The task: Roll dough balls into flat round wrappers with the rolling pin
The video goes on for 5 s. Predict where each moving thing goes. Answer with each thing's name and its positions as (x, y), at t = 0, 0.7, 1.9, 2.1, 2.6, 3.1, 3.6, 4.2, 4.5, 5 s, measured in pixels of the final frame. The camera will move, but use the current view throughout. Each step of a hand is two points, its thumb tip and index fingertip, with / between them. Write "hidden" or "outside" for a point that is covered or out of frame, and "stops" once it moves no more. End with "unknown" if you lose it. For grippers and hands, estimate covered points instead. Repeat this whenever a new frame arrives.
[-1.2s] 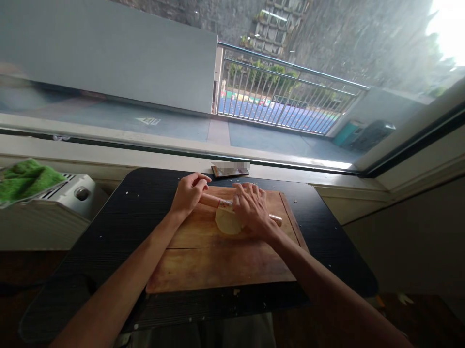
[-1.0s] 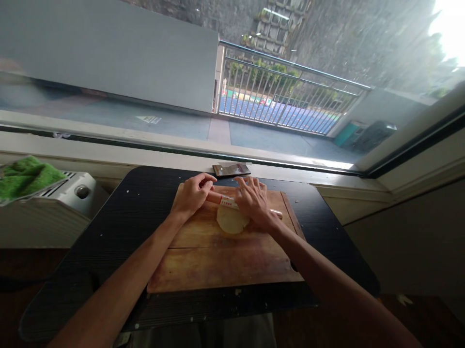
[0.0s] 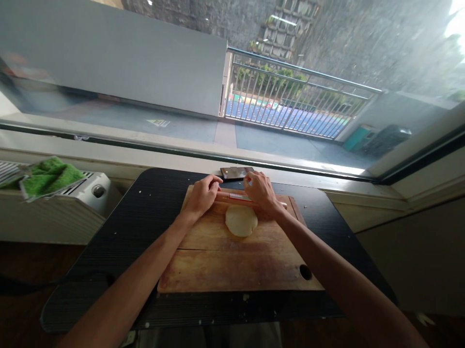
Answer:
wooden rolling pin with red and white label: (242, 198) (244, 207) (245, 203) (246, 206) (245, 206) (245, 200) (246, 212) (244, 200) (245, 205) (241, 205)
right hand: (248, 179)/(244, 182) (244, 192)/(243, 195) (234, 188)/(231, 177) (233, 192)/(232, 178) (232, 191)/(232, 176) (234, 186)/(232, 171) (230, 195)/(230, 185) (231, 182)/(232, 172) (230, 189)/(230, 179) (257, 192)/(255, 187)

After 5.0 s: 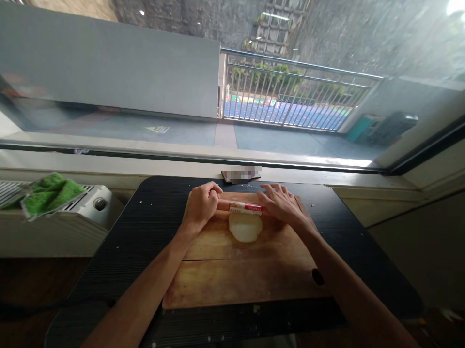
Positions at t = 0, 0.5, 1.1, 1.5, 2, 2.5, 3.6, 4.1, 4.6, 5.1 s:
wooden rolling pin with red and white label: (245, 208) (245, 209) (241, 221) (242, 221) (240, 209) (239, 204) (240, 209) (241, 209) (241, 210) (241, 204)
left hand: (213, 193)/(221, 195) (211, 193)/(221, 197) (206, 212)/(222, 209) (207, 206)/(218, 195) (213, 189)/(210, 175) (214, 182)/(208, 166) (222, 188)/(226, 189) (211, 194)/(222, 197) (213, 196)/(220, 204) (214, 186)/(219, 187)
right hand: (260, 193)/(258, 188) (268, 196)/(263, 190) (275, 213)/(271, 196) (272, 209)/(268, 192) (266, 193)/(262, 181) (262, 188)/(259, 181) (261, 200)/(255, 183) (261, 198)/(253, 187) (261, 200)/(251, 189) (263, 185)/(263, 195)

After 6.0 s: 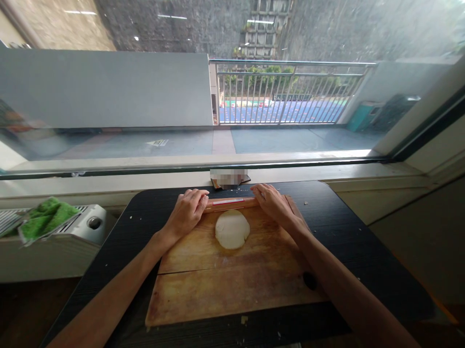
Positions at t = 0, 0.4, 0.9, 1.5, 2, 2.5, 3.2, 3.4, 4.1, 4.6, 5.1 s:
wooden rolling pin with red and white label: (228, 203) (229, 203) (228, 205) (229, 207) (229, 211) stops
left hand: (206, 197)/(209, 196) (200, 200)/(208, 204) (200, 200)/(205, 208) (198, 202)/(203, 210) (195, 205)/(202, 212) (196, 207)/(200, 215) (198, 204)/(202, 211) (199, 204)/(203, 209) (199, 204)/(199, 210) stops
right hand: (255, 190)/(250, 193) (256, 195)/(249, 202) (256, 195)/(252, 204) (257, 196)/(255, 206) (259, 200)/(257, 208) (260, 205)/(259, 213) (261, 199)/(256, 206) stops

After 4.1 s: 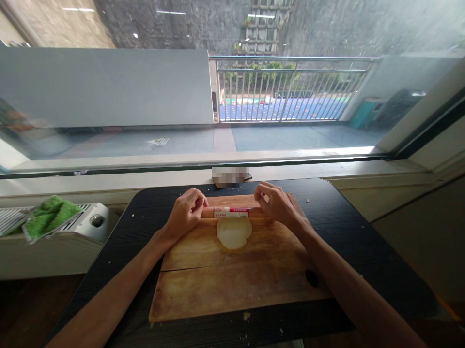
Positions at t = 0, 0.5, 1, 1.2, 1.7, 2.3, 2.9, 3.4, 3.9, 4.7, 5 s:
left hand: (201, 202)/(201, 208) (201, 201)/(199, 210) (202, 201)/(200, 210) (202, 201)/(201, 209) (202, 201)/(200, 210) (203, 198)/(203, 202) (206, 197)/(207, 195) (204, 200)/(206, 196) (200, 203)/(204, 203) (205, 203)/(204, 212) (207, 203)/(201, 218)
right hand: (262, 196)/(257, 201) (261, 196)/(257, 202) (261, 197)/(257, 202) (262, 197)/(257, 203) (262, 197)/(257, 203) (261, 197)/(255, 202) (253, 193)/(248, 193) (253, 194)/(247, 193) (252, 196)/(248, 199) (250, 200)/(257, 215) (248, 202)/(252, 214)

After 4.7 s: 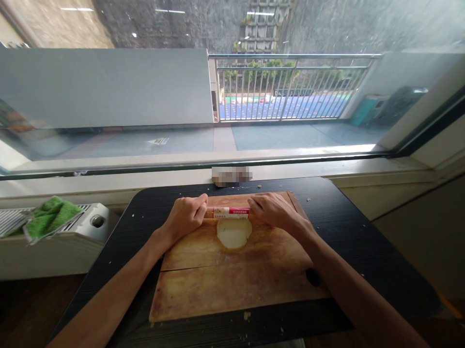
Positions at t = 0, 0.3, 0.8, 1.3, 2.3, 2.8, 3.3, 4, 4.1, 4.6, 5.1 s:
wooden rolling pin with red and white label: (231, 213) (230, 213) (232, 218) (234, 229) (233, 217) (233, 226) (232, 229) (231, 214) (230, 212) (232, 223) (234, 249)
left hand: (205, 203)/(204, 212) (207, 202)/(201, 217) (215, 207)/(206, 222) (213, 222)/(209, 231) (213, 206)/(206, 217) (215, 218)/(209, 228) (217, 225)/(210, 230) (214, 199)/(213, 187) (214, 197)/(212, 184) (216, 215)/(218, 206) (219, 242)/(217, 221)
right hand: (251, 199)/(258, 214) (249, 201)/(253, 213) (253, 213)/(247, 212) (250, 227)/(249, 227) (247, 204)/(251, 216) (246, 217)/(249, 224) (245, 226)/(251, 230) (241, 199)/(240, 189) (241, 196)/(240, 184) (245, 212)/(242, 204) (245, 242)/(244, 222)

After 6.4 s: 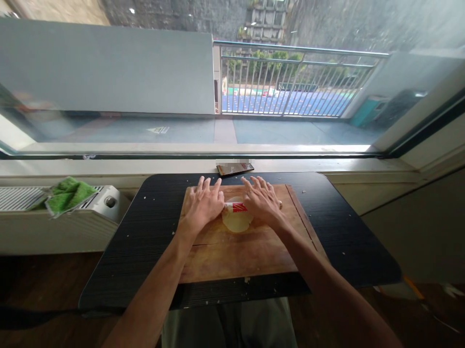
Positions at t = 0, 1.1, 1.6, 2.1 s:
left hand: (220, 190)/(219, 179) (219, 200)/(217, 187) (219, 201)/(220, 194) unknown
right hand: (247, 193)/(243, 177) (246, 201)/(244, 184) (243, 201)/(242, 190) (242, 203)/(243, 200)

